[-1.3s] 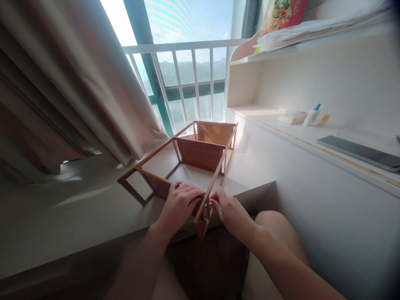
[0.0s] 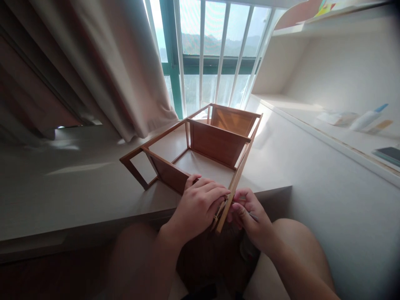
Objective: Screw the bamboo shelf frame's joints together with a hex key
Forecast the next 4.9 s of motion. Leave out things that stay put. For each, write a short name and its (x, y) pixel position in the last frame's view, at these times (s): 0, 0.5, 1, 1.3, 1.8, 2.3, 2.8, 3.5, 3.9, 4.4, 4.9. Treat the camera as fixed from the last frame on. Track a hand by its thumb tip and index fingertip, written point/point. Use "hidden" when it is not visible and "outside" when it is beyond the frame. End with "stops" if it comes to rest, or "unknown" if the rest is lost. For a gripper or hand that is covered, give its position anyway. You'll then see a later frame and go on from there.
small metal hex key: (249, 213) (241, 203) (236, 208) (242, 219) (252, 237) (246, 210) (244, 206) (244, 206) (245, 207) (250, 213) (249, 216)
left hand: (224, 196)/(232, 196) (228, 212)/(241, 200) (230, 211)/(240, 202) stops
right hand: (234, 203)/(235, 203) (233, 203)/(234, 205) (244, 221)/(246, 215) (247, 229)/(250, 230) (247, 238)/(248, 236) (256, 211)/(256, 212) (254, 209)/(255, 210) (254, 215)/(251, 219) (253, 206)/(251, 205) (259, 220)/(244, 209) (259, 228)/(241, 212)

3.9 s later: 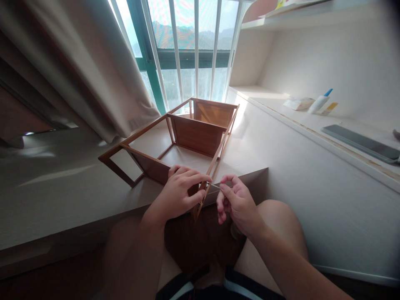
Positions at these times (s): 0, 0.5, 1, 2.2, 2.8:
right hand: (221, 183)/(222, 184) (225, 193)/(214, 187) (224, 199)/(214, 191) (224, 186)/(227, 190) (222, 182)/(226, 200)

